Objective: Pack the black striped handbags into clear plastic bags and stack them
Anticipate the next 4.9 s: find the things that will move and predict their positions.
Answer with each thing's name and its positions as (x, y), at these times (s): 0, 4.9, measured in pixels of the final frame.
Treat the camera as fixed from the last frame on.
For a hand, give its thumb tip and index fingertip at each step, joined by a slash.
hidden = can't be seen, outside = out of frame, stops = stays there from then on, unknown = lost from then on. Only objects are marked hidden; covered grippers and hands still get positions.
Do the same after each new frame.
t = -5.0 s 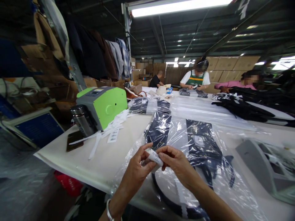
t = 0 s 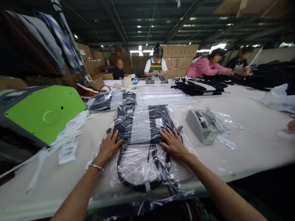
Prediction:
left hand: (121, 140)/(117, 131) (73, 194)/(76, 177)
right hand: (160, 143)/(160, 132) (196, 159)/(190, 146)

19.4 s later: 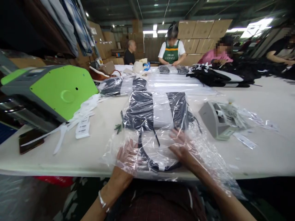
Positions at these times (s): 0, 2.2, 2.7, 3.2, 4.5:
black striped handbag in clear plastic bag: (159, 126) (162, 127) (162, 128) (164, 125) (165, 129)
left hand: (139, 157)/(138, 143) (100, 187)/(103, 177) (100, 168)/(98, 162) (95, 177)/(90, 185) (84, 182)/(94, 180)

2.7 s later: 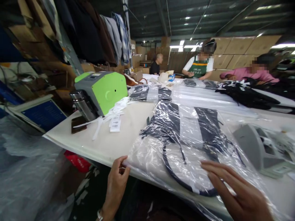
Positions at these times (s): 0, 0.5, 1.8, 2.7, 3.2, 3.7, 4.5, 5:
black striped handbag in clear plastic bag: (190, 141) (191, 139) (190, 143) (188, 140) (188, 139) (185, 140) (183, 138) (183, 138)
left hand: (129, 164)/(126, 157) (124, 170)/(119, 177) (116, 172)/(120, 173) (130, 157)/(129, 168) (156, 129)/(155, 129) (159, 127)/(156, 129) (160, 127)/(154, 129) (186, 145)/(187, 138)
right hand: (200, 166)/(191, 156) (160, 133)/(161, 125) (154, 146)/(155, 131) (139, 171)/(137, 158) (179, 135)/(178, 139) (185, 136)/(187, 137) stops

